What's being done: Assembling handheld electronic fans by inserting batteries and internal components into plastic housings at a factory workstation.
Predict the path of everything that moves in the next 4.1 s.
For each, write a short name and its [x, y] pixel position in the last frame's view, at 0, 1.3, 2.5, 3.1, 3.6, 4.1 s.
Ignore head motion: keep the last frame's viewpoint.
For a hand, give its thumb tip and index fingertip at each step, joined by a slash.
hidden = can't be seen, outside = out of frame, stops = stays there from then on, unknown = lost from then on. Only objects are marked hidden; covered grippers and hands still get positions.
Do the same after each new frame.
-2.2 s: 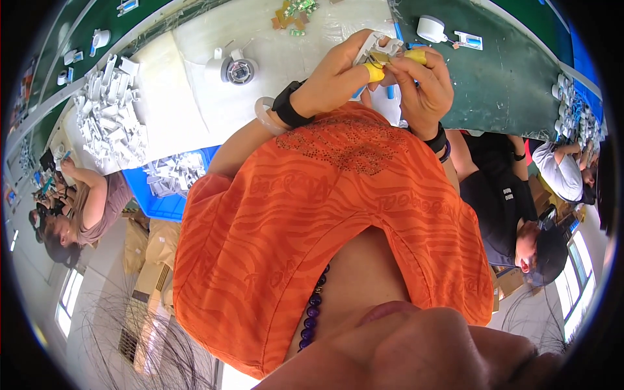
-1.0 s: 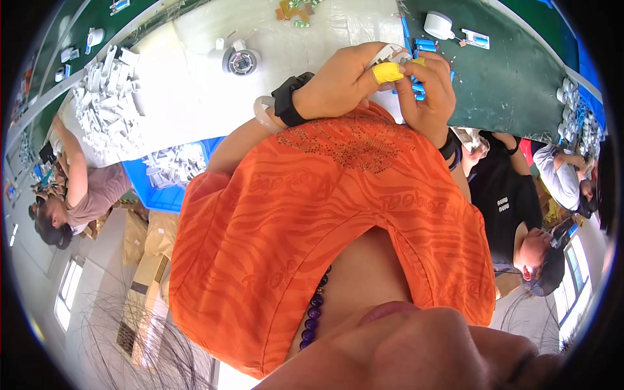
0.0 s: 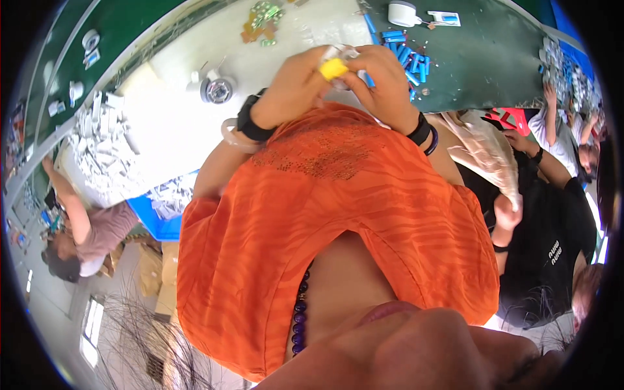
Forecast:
white handheld fan with open handle and blue battery: [340, 60] [360, 52] [328, 50] [339, 49] [347, 55] [346, 54]
left hand: [327, 63]/[341, 56] [367, 73]/[360, 38] [326, 66]/[333, 48] [331, 71]/[345, 44] [327, 74]/[349, 48] [346, 71]/[353, 47]
right hand: [350, 69]/[356, 61] [374, 53]/[366, 39] [350, 85]/[357, 79] [356, 69]/[359, 62] stops

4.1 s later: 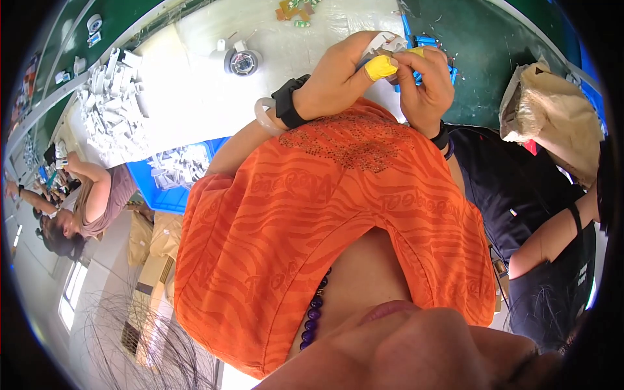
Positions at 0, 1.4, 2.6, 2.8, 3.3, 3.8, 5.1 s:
white handheld fan with open handle and blue battery: [384, 49] outside outside stops
white fan head with grey rim and wired display: hidden hidden hidden hidden outside [393, 24] [316, 66]
left hand: [382, 65]/[392, 43] outside outside outside outside [401, 26]/[406, 4] [315, 124]/[315, 18]
right hand: [392, 63]/[398, 57] outside unknown

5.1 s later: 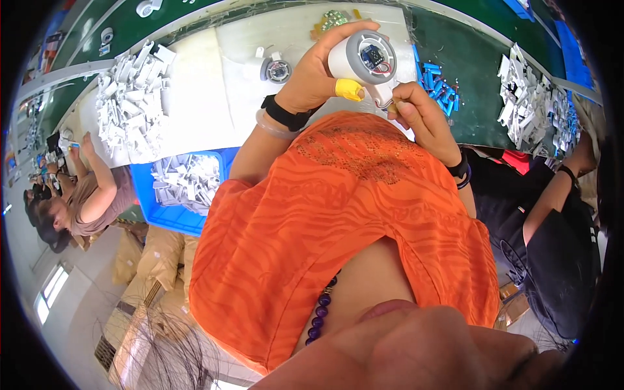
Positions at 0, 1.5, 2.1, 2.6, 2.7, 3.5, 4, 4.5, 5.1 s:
white fan head with grey rim and wired display: [364, 58] [311, 161] [356, 74] [364, 78] [364, 81] [330, 195] [327, 191] [325, 165] [360, 76]
left hand: [365, 98]/[366, 23] [325, 190]/[306, 111] [357, 118]/[360, 31] [360, 114]/[374, 41] [357, 121]/[370, 44] [312, 227]/[377, 206] [335, 232]/[376, 195] [332, 195]/[352, 87] [346, 45]/[372, 61]
right hand: [401, 103]/[391, 102] [388, 189]/[396, 177] [411, 134]/[407, 118] [398, 134]/[398, 123] [394, 140]/[394, 129] [385, 205]/[395, 190] [386, 205]/[392, 183] [394, 190]/[393, 176] [420, 74]/[397, 75]

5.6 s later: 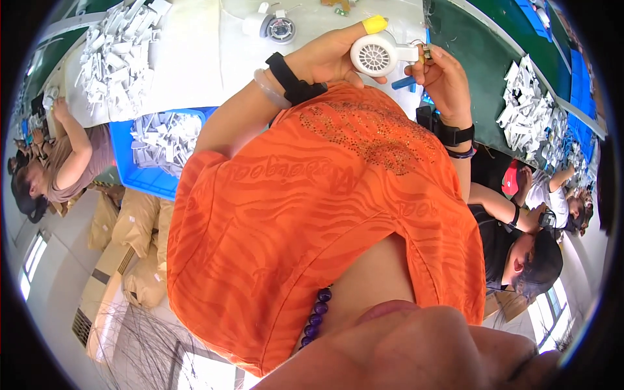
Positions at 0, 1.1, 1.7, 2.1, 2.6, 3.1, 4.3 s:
white fan head with grey rim and wired display: [375, 54] [376, 64] [306, 33] [315, 30] [342, 30] [363, 33] [357, 45]
thin clear-handled screwdriver: hidden hidden hidden hidden hidden [447, 72] [485, 68]
left hand: [371, 20]/[393, 42] [378, 31]/[402, 65] [275, 1]/[314, 9] outside/[321, 6] outside/[352, 10] outside/[372, 16] [343, 12]/[366, 26]
right hand: [437, 51]/[413, 48] [422, 49]/[405, 43] [489, 68]/[487, 60] [465, 90]/[462, 84] [432, 90]/[433, 80] [440, 83]/[440, 74] [478, 65]/[474, 59]

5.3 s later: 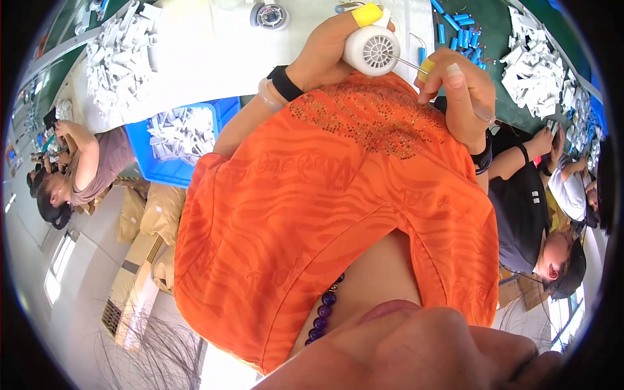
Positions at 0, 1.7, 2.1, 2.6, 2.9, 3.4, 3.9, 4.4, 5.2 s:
white fan head with grey rim and wired display: [372, 50] [373, 75] [374, 78] [376, 82] [373, 68] [372, 65] [367, 58] [358, 62] [352, 29]
thin clear-handled screwdriver: [439, 81] [435, 82] [431, 95] [432, 109] [430, 99] [420, 112] [455, 94] [427, 57] hidden
left hand: [357, 4]/[389, 25] [382, 38]/[393, 52] [388, 44]/[395, 62] [392, 50]/[399, 66] [382, 30]/[396, 49] [373, 25]/[387, 39] [369, 20]/[387, 37] [378, 23]/[392, 44] [357, 9]/[375, 13]
right hand: [456, 71]/[433, 88] [432, 54]/[438, 94] [423, 78]/[423, 106] [419, 98]/[417, 105] [412, 98]/[417, 100] [388, 106]/[409, 101] [440, 87]/[429, 86] [417, 36]/[389, 15] [411, 47]/[407, 35]

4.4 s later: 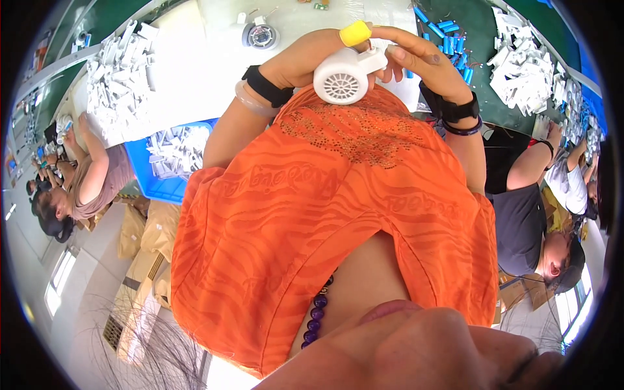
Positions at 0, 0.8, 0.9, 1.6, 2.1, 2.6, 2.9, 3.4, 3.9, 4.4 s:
white fan head with grey rim and wired display: [342, 78] [336, 46] [334, 42] [331, 35] [335, 36] [335, 40] [334, 43] [299, 148] [309, 169] [336, 190]
thin clear-handled screwdriver: [409, 68] hidden hidden hidden hidden hidden hidden [432, 178] [439, 185] hidden
left hand: [359, 40]/[375, 59] [339, 27]/[357, 29] [344, 33]/[352, 21] [358, 65]/outside [355, 63]/[349, 2] [351, 68]/[353, 3] [351, 74]/[357, 2] [281, 186]/[303, 76] [273, 184]/[318, 105] [293, 265]/[248, 132]
right hand: [397, 49]/[370, 30] [394, 60]/[390, 48] [393, 63]/[390, 53] [397, 63]/[405, 47] [402, 65]/[407, 52] [399, 69]/[409, 51] [398, 82]/[402, 65] [413, 171]/[413, 138] [401, 192]/[401, 161] [408, 186]/[412, 160]

